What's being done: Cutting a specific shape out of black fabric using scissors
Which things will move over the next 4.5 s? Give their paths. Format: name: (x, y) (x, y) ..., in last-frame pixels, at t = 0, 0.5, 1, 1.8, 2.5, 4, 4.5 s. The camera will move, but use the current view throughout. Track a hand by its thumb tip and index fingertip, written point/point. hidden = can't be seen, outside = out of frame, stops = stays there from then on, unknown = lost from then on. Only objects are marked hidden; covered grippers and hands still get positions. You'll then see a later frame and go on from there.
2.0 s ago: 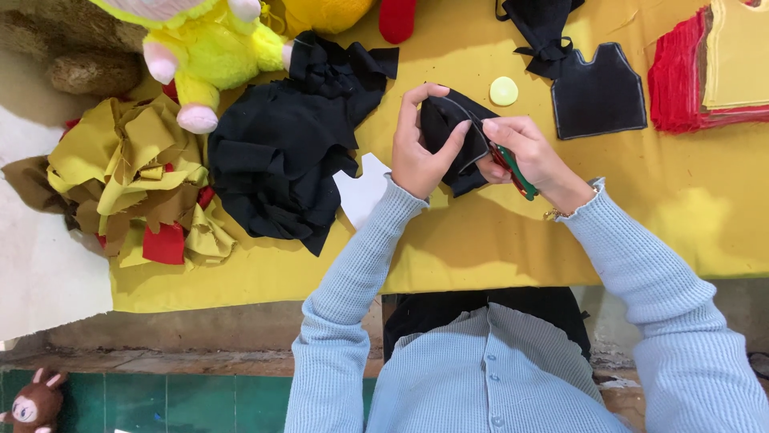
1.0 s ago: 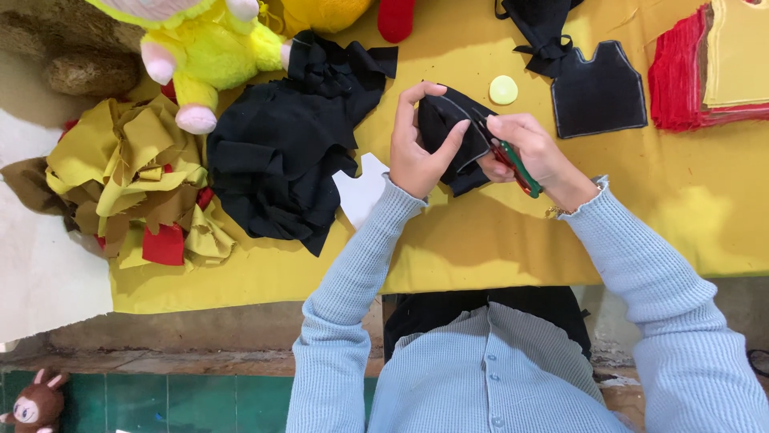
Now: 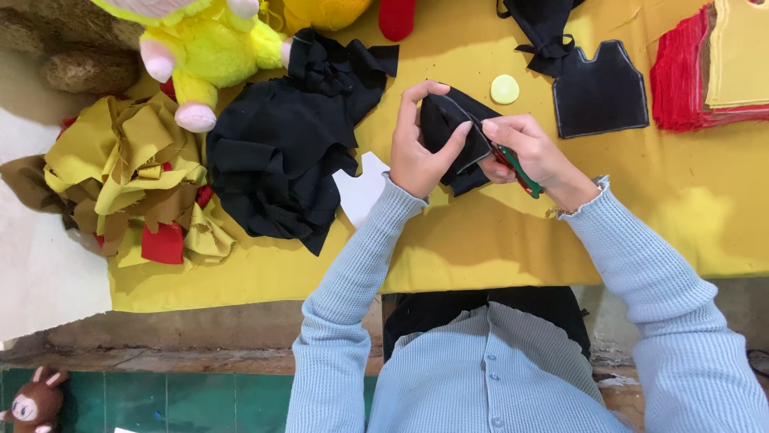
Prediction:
right hand: (487, 125)/(468, 142) (490, 124)/(470, 145) (488, 125)/(472, 144) (488, 128)/(470, 144) (494, 116)/(484, 145) (486, 126)/(501, 157) (486, 127)/(501, 155)

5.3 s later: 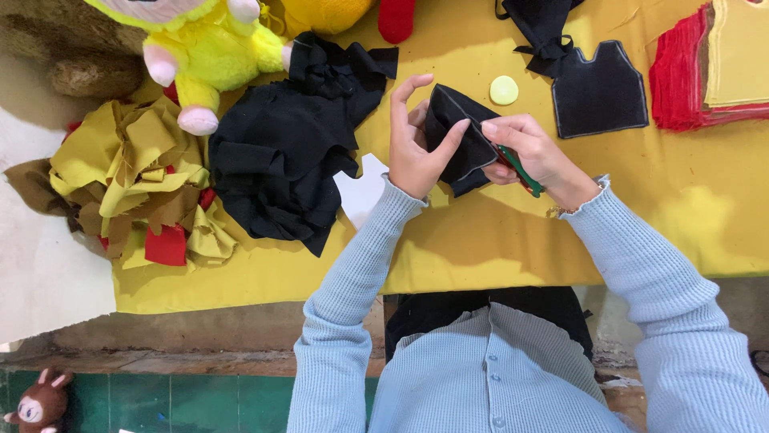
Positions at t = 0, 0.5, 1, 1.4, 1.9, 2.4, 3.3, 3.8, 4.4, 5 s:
green and red thread snips: (509, 160) (509, 159) (504, 154) (507, 151) (505, 155) (496, 159) (495, 158) (499, 157) (539, 110) (548, 103)
black vest-shaped fabric piece with chalk outline: (460, 133) (460, 133) (463, 142) (460, 145) (458, 144) (458, 149) (457, 149) (454, 146) (481, 119) (493, 111)
left hand: (465, 122)/(431, 82) (466, 122)/(430, 82) (469, 125)/(456, 94) (439, 114)/(438, 107) (460, 118)/(456, 120) (461, 123)/(458, 124) (464, 124)/(459, 124) (441, 110)/(441, 112) (453, 119)/(454, 100) (468, 136)/(439, 86)
right hand: (485, 127)/(499, 156) (484, 122)/(500, 154) (475, 140)/(479, 147) (495, 115)/(481, 141) (487, 120)/(477, 146) (481, 125)/(475, 150) (481, 123)/(477, 148) (471, 136)/(465, 134) (512, 89)/(513, 95) (535, 75)/(530, 72)

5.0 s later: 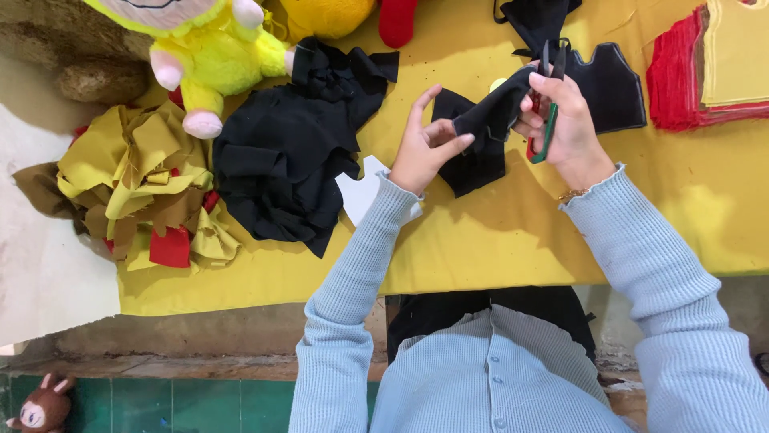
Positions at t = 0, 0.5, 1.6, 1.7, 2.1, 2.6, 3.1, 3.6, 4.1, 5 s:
green and red thread snips: (547, 105) (536, 111) (522, 123) (524, 121) (521, 123) (520, 125) (526, 131) (518, 133) (510, 141) (506, 159)
black vest-shaped fabric piece with chalk outline: (493, 113) (473, 149) (475, 141) (475, 129) (462, 127) (462, 126) (469, 151) (461, 139) (454, 141) (454, 142)
left hand: (468, 138)/(440, 89) (474, 131)/(440, 68) (484, 161)/(480, 139) (481, 152)/(473, 135) (468, 126)/(456, 92) (462, 123)/(451, 91) (487, 161)/(487, 138) (470, 127)/(467, 113) stops
right hand: (533, 78)/(529, 75) (510, 102)/(507, 92) (489, 123)/(505, 112) (494, 117)/(508, 108) (491, 122)/(504, 107) (490, 123)/(499, 108) (493, 123)/(500, 112) (484, 134)/(498, 120) (503, 100)/(468, 116) (489, 125)/(471, 149)

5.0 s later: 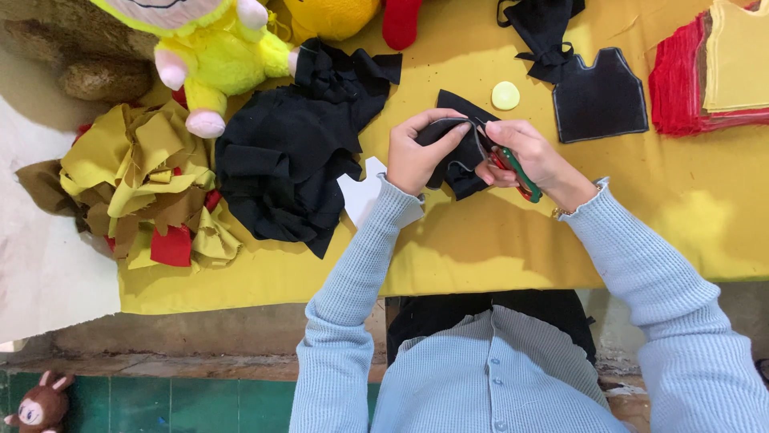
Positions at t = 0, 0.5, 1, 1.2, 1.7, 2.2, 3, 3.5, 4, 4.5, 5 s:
left hand: (469, 127)/(464, 115) (469, 131)/(458, 131) (468, 131)/(459, 131) (470, 133)/(461, 133) (469, 132)/(460, 131) (465, 131)/(461, 123) (469, 134)/(463, 128) (471, 133)/(467, 123) (466, 137)/(464, 133) stops
right hand: (491, 128)/(473, 152) (489, 130)/(485, 153) (489, 130)/(483, 154) (488, 129)/(482, 154) (485, 130)/(484, 154) (492, 127)/(486, 157) (484, 130)/(485, 159) (489, 125)/(486, 151) (488, 134)/(487, 161) stops

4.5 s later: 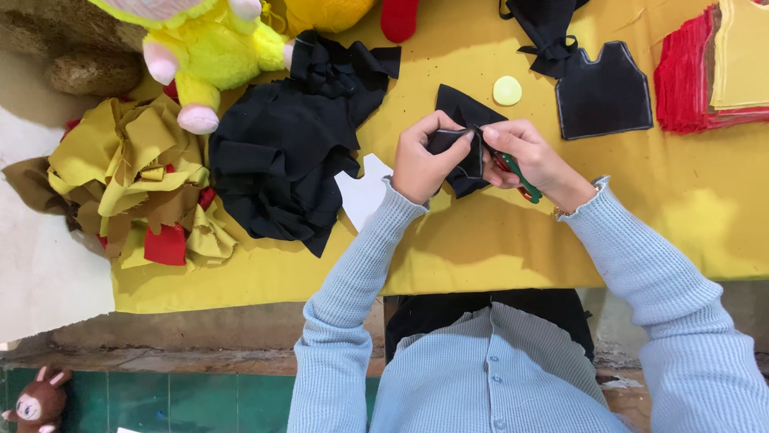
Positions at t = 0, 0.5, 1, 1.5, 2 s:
right hand: (487, 131)/(490, 159) (488, 128)/(487, 156) (489, 131)/(489, 159) (487, 133)/(491, 160) (505, 108)/(478, 138)

